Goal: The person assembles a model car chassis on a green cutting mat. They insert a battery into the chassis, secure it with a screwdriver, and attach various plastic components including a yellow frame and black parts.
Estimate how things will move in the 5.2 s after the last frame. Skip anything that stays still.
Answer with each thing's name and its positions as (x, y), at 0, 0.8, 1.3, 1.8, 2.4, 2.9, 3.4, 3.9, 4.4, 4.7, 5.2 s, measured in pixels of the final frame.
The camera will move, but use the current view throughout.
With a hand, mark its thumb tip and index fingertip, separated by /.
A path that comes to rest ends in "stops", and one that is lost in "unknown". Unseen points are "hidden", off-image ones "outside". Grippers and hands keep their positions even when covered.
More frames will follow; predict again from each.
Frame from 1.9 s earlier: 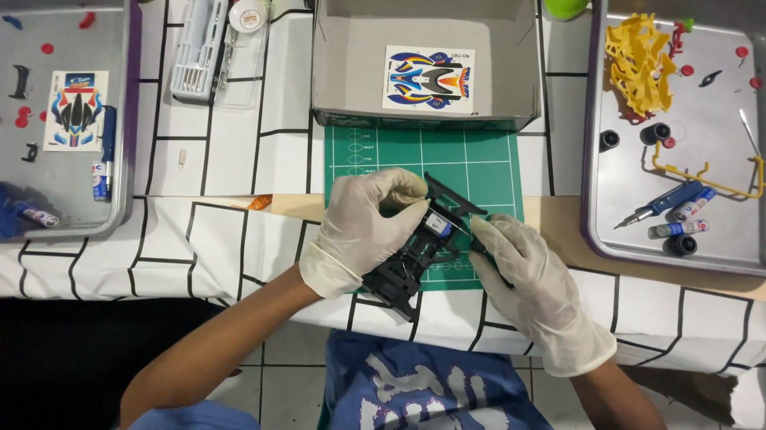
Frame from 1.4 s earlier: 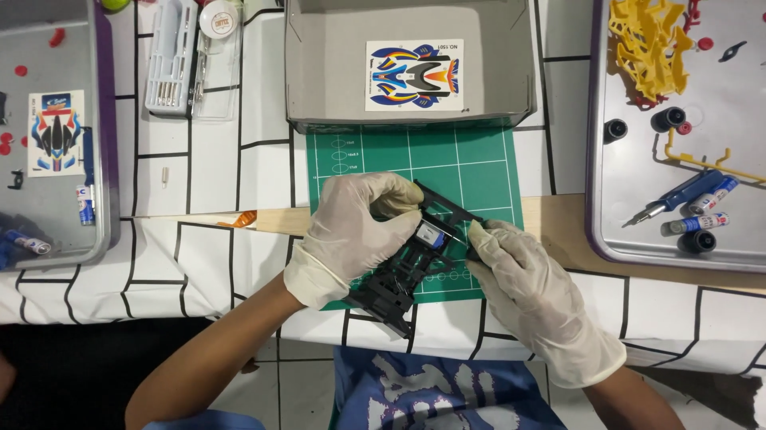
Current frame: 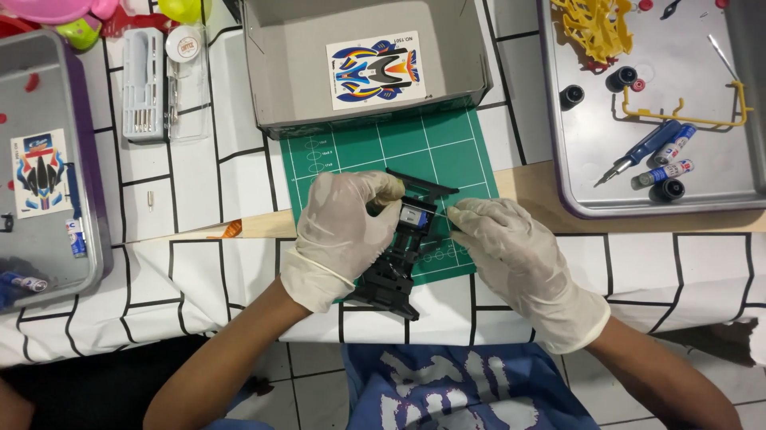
black model car chassis: (402, 246) (402, 247) (403, 246) (402, 246) (397, 245) (397, 246) (396, 246) (393, 246) (414, 248) stops
black wheel with metal axle: (455, 223) (465, 220) (462, 215) (462, 215) (457, 217) (457, 217) (457, 214) (453, 219) (454, 196) stops
left hand: (397, 201)/(404, 196) (387, 205)/(399, 196) (385, 204)/(398, 195) (385, 203)/(398, 195) (381, 202)/(393, 196) (379, 202)/(392, 201) (378, 204)/(388, 203) (377, 203)/(389, 198) (377, 207)/(392, 180) (388, 208)/(398, 180) (389, 214)/(393, 187)
right hand: (449, 236)/(450, 216) (457, 234)/(462, 208) (460, 229)/(460, 202) (463, 226)/(460, 202) (458, 231)/(455, 211) (456, 227)/(454, 205) (455, 227)/(451, 203) (454, 231)/(451, 204) (454, 207)/(451, 181) (447, 210)/(443, 188) (451, 208)/(444, 190)

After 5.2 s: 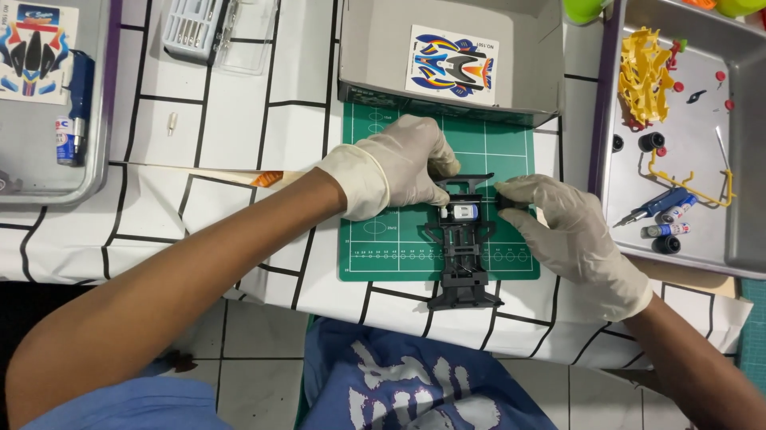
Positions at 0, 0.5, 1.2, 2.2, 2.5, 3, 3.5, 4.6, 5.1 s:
black model car chassis: (462, 241) (445, 236) (462, 218) (453, 217) (453, 218) (450, 215) (453, 216) (451, 233) (456, 233)
black wheel with metal axle: (504, 202) (506, 230) (481, 250) (475, 254) (477, 253) (475, 250) (473, 251) (477, 259) (475, 252)
left hand: (447, 203)/(452, 178) (443, 203)/(445, 170) (469, 272)/(460, 193) (476, 273)/(474, 192) (482, 268)/(478, 189) (476, 262)/(477, 184) (470, 272)/(484, 160) (469, 269)/(490, 182) (478, 260)/(488, 195)
right hand: (500, 212)/(503, 193) (499, 244)/(512, 220) (475, 259)/(490, 248) (468, 267)/(476, 178) (473, 261)/(479, 183) (470, 260)/(483, 179) (474, 260)/(505, 163) (473, 267)/(490, 194) (475, 263)/(487, 196)

